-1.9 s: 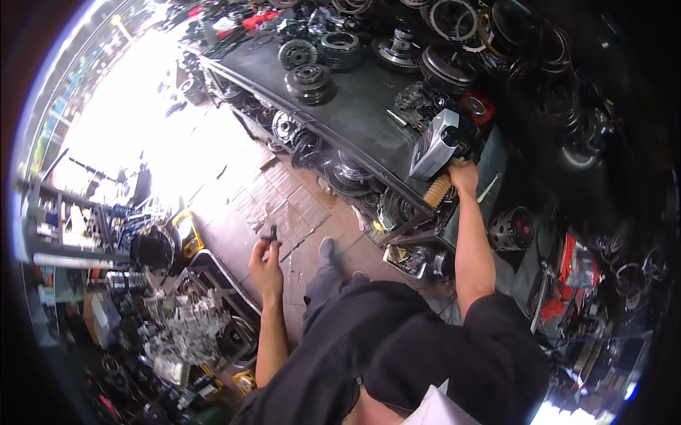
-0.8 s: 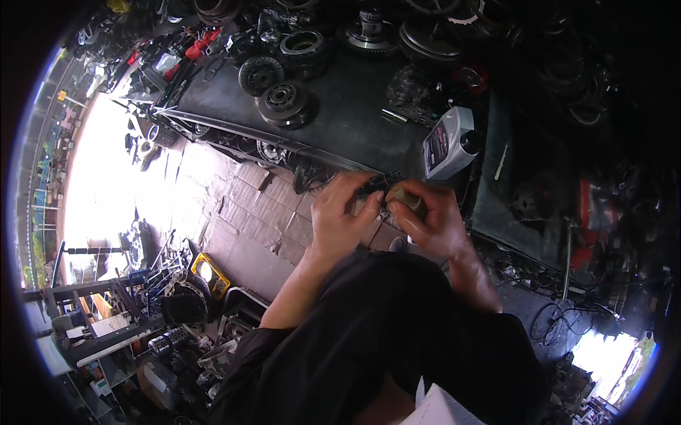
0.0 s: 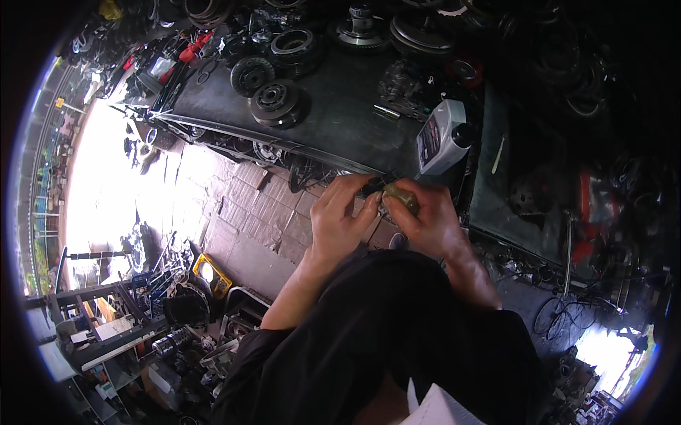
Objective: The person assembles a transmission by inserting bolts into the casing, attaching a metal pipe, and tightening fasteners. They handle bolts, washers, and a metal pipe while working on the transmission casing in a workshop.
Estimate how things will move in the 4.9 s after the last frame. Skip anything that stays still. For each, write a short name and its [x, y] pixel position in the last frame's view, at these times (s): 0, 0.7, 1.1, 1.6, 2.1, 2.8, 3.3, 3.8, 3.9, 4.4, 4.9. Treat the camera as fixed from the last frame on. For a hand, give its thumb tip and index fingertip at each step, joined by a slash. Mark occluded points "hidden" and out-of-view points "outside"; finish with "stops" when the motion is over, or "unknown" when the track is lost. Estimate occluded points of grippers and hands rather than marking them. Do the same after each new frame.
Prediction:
small black sensor: [373, 186] [357, 179] [369, 187] [384, 194] [380, 193] [375, 191] [361, 179] [365, 178] [368, 177] [396, 181] [437, 225]
ribbed yellow grease tube: [400, 198] [455, 196] [448, 178] [447, 170] stops
left hand: [373, 194]/[368, 177] [345, 188]/[350, 182] [358, 192]/[363, 189] [373, 189]/[377, 201] [375, 203]/[370, 202] [367, 193]/[366, 199] [349, 175]/[361, 188] [351, 175]/[369, 184] [354, 175]/[371, 185] [389, 193]/[386, 189] [434, 227]/[435, 216]
right hand: [389, 203]/[391, 191] [465, 152]/[461, 161] [462, 156]/[470, 147] [404, 217]/[392, 181] [395, 220]/[390, 185] [390, 216]/[385, 186] [394, 210]/[389, 178] [370, 212]/[375, 165] [368, 212]/[376, 164] [411, 225]/[397, 175] [443, 260]/[457, 233]

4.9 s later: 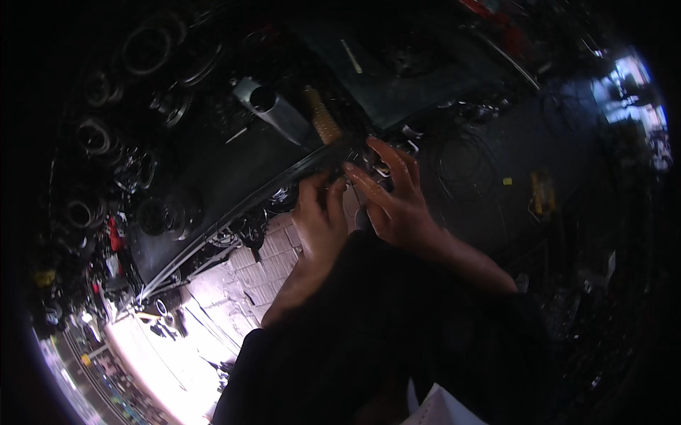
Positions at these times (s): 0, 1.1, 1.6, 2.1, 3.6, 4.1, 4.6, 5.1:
small black sensor: [335, 175] [567, 198] [605, 168] [616, 150] [637, 151] [638, 175] [602, 211] [588, 213]
left hand: [335, 180]/[325, 171] [563, 194]/[560, 194] [600, 169]/[598, 170] [612, 152]/[611, 148] [635, 148]/[634, 147] [636, 173]/[635, 170] [626, 204]/[625, 205] [623, 224]/[624, 227]
right hand: [376, 191]/[347, 166] [566, 235]/[571, 211] [603, 184]/[604, 168] [614, 162]/[615, 154] [633, 145]/[637, 155] [636, 170]/[639, 180] [603, 208]/[599, 209] [588, 214]/[584, 213]

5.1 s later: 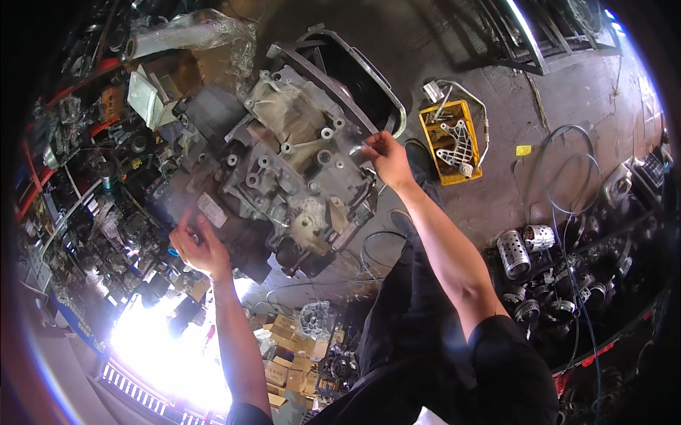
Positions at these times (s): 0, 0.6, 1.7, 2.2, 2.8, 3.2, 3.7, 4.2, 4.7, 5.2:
small black sensor: [363, 150] [359, 149] [355, 145] [355, 140] [354, 135] stops
small metal bolt: hidden hidden hidden hidden hidden hidden hidden hidden [383, 248] [358, 135]
left hand: [199, 215]/[188, 212] [194, 227]/[190, 226] [197, 234]/[191, 230] [199, 249]/[192, 246] [190, 238]/[179, 237] [193, 230]/[185, 230] [183, 235]/[174, 233] [362, 278]/[373, 252] [398, 260]/[369, 224] [188, 243]/[171, 237]
right hand: [361, 149]/[370, 144] [365, 152]/[370, 149] [361, 147]/[371, 153] [361, 139]/[354, 150] [354, 146]/[366, 150] [361, 151]/[362, 148] [359, 149]/[372, 146] [391, 284]/[383, 271] [398, 263]/[396, 250] [359, 142]/[364, 133]

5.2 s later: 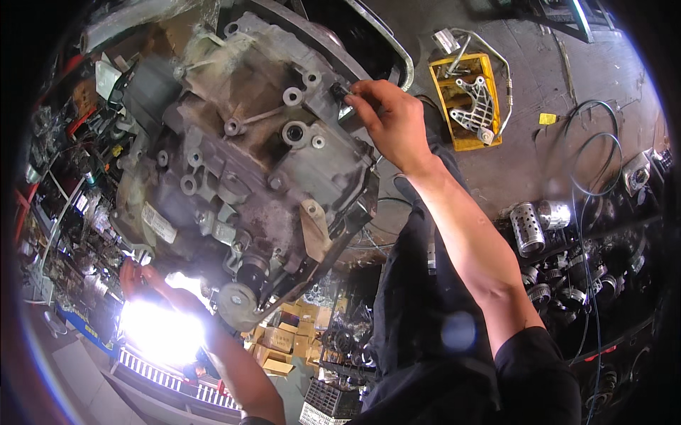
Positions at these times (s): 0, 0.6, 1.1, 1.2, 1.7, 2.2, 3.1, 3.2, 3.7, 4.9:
left hand: [142, 266]/[124, 262] [135, 257]/[125, 247] [134, 266]/[128, 249] [134, 267]/[128, 250] [136, 265]/[132, 252] [134, 265]/[129, 251] [148, 259]/[138, 250] stops

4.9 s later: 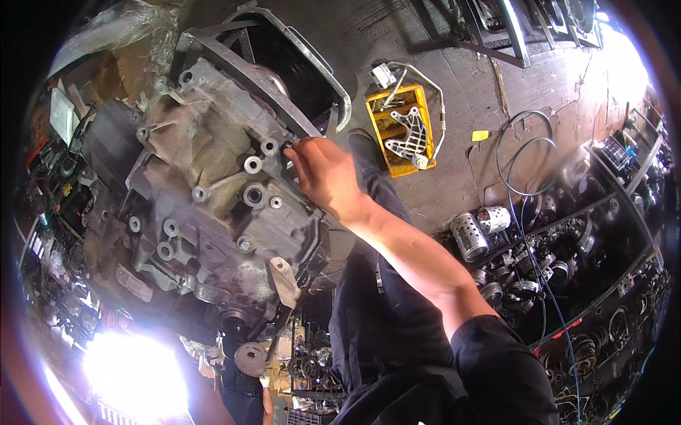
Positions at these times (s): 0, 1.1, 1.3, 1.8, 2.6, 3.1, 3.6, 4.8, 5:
bent metal pipe: [435, 87] [443, 96] [486, 139] [554, 342] [582, 263] [602, 237] [587, 304] [589, 293] [590, 296]
orange air blow gun: hidden hidden hidden [388, 409] [388, 409] [388, 409] [402, 419] [511, 367] [513, 373]
left hand: [129, 316]/[115, 311] [110, 300]/[99, 300] [110, 269]/[94, 270] [477, 394]/[491, 378] [586, 311]/[580, 312] [585, 276]/[594, 267] [583, 332]/[574, 334] stops
right hand: [288, 156]/[296, 149] [445, 135]/[443, 143] [488, 197]/[482, 200] [514, 391]/[518, 381] [495, 347]/[496, 343] [373, 379]/[367, 377] [405, 411]/[405, 412] [507, 367]/[509, 356] [510, 374]/[511, 361]

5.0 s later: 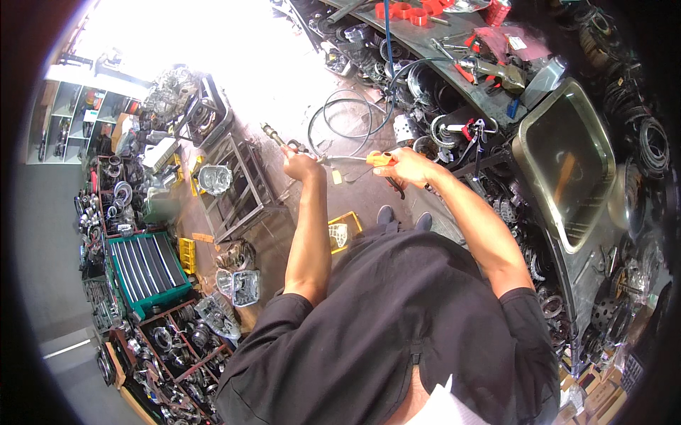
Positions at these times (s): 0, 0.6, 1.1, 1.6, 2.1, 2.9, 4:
bent metal pipe: [281, 143] [273, 135] [280, 134] [285, 140] [296, 131] [328, 178] [337, 197]
orange air blow gun: [380, 160] [372, 154] [374, 168] [390, 166] [396, 163] [388, 158] [565, 287]
left hand: [279, 148]/[297, 148] [273, 141]/[292, 144] [280, 142]/[294, 149] [281, 152]/[294, 158] [286, 151]/[299, 162] [320, 191]/[307, 197] [331, 226]/[342, 242]
right hand: [373, 173]/[375, 169] [373, 170]/[367, 162] [370, 181]/[371, 168] [387, 180]/[390, 171] [386, 179]/[389, 174] [384, 171]/[387, 167] [550, 289]/[552, 292]

